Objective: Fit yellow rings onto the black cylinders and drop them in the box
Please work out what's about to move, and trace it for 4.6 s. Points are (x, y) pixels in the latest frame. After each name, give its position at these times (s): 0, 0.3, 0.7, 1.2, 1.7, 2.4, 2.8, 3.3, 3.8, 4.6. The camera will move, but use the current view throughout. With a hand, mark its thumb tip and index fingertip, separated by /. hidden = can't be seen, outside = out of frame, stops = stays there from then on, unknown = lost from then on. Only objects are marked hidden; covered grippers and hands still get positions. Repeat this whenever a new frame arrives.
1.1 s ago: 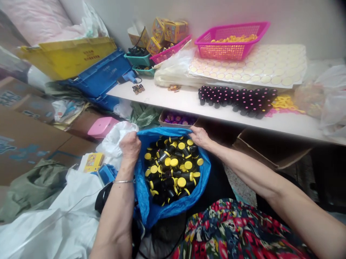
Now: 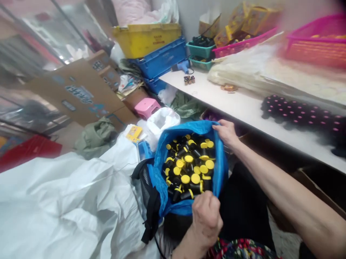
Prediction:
black cylinder with pink tip: hidden hidden hidden hidden hidden (175, 146) (186, 149) (196, 155) (204, 167) (208, 172)
left hand: (210, 204)/(217, 213) (225, 213)/(229, 215) (198, 176)/(200, 174) (182, 147)/(180, 146) (178, 151)/(183, 146) (182, 149)/(179, 144) (193, 155)/(189, 146) (203, 162)/(200, 154) (207, 171)/(206, 167) (207, 174)/(205, 166)
right hand: (213, 127)/(214, 128) (212, 133)/(214, 134) (211, 136)/(214, 137) (216, 137)/(216, 137) (215, 138)/(216, 138) (216, 138)/(219, 135) (200, 146)/(197, 147) (200, 155)/(199, 155) (205, 171)/(201, 163) (208, 179)/(207, 167)

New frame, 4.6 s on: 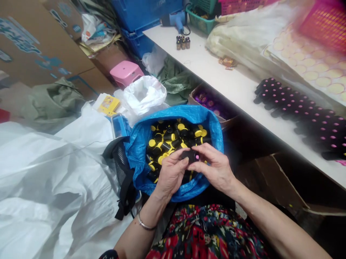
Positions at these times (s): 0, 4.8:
left hand: (189, 159)/(188, 150) (272, 200)/(266, 195)

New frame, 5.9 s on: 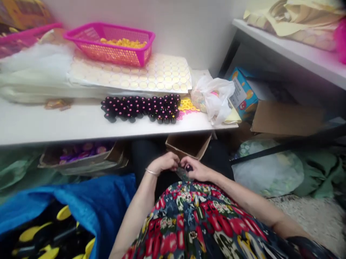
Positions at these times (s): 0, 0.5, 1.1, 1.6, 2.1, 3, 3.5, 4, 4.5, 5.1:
black cylinder with pink tip: (188, 168) (194, 141) (190, 123) (192, 121) (192, 121) (191, 116) (195, 111) (195, 112) (194, 111) (197, 113)
left hand: (181, 167)/(182, 166) (199, 149)/(196, 133) (196, 127)/(192, 122) (197, 123)/(194, 119) (196, 123)/(194, 119) (199, 119)/(195, 116) (203, 114)/(200, 109) (202, 115)/(198, 110) (202, 114)/(199, 110) (203, 116)/(202, 110)
right hand: (187, 177)/(181, 165) (192, 148)/(201, 129) (214, 96)/(211, 95) (212, 94)/(210, 96) (211, 95)/(209, 95) (212, 95)/(208, 95) (212, 96)/(210, 93) (216, 97)/(212, 98) (213, 95)/(211, 94) (204, 109)/(203, 111)

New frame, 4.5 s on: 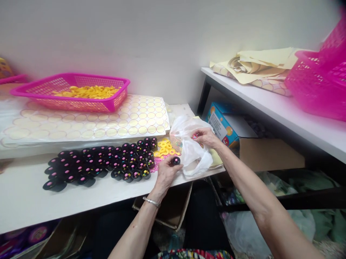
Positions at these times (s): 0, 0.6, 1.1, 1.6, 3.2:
black cylinder with pink tip: (175, 162) (178, 164) (176, 167) (174, 171) (174, 172)
white plastic bag of colorful bits: (191, 144) (192, 137) (192, 137) (191, 144) (189, 129)
left hand: (183, 166)/(180, 159) (185, 168)/(184, 160) (184, 171)/(182, 165) (178, 173)/(176, 167) (199, 146)/(201, 133)
right hand: (194, 140)/(193, 138) (185, 163)/(183, 164) (184, 163)/(183, 165) (197, 135)/(193, 135) (192, 107)/(193, 105)

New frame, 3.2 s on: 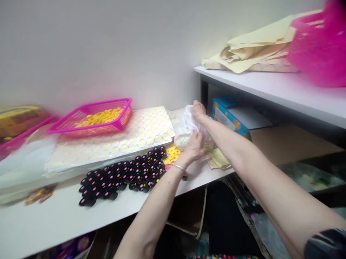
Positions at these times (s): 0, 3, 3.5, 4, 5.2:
small open cardboard box: (187, 212) (182, 216) (179, 211) (179, 227) (190, 219)
right hand: (191, 108)/(192, 106) (202, 230)/(202, 230) (203, 216)/(203, 217) (203, 220)/(196, 215) (184, 159)/(183, 160)

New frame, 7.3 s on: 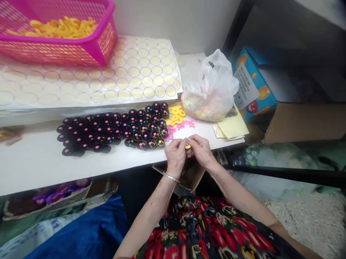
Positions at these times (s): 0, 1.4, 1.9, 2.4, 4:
black cylinder with pink tip: (187, 148) (191, 152) (195, 162) (202, 171) (188, 181)
yellow ring: (188, 146) (192, 149) (197, 159) (203, 167) (194, 177)
left hand: (186, 140)/(187, 144) (198, 153)/(195, 151) (202, 164)/(201, 160) (208, 173)/(208, 171) (190, 182)/(195, 177)
right hand: (187, 139)/(187, 143) (191, 155)/(197, 146) (197, 171)/(191, 158) (206, 175)/(194, 163) (192, 187)/(192, 176)

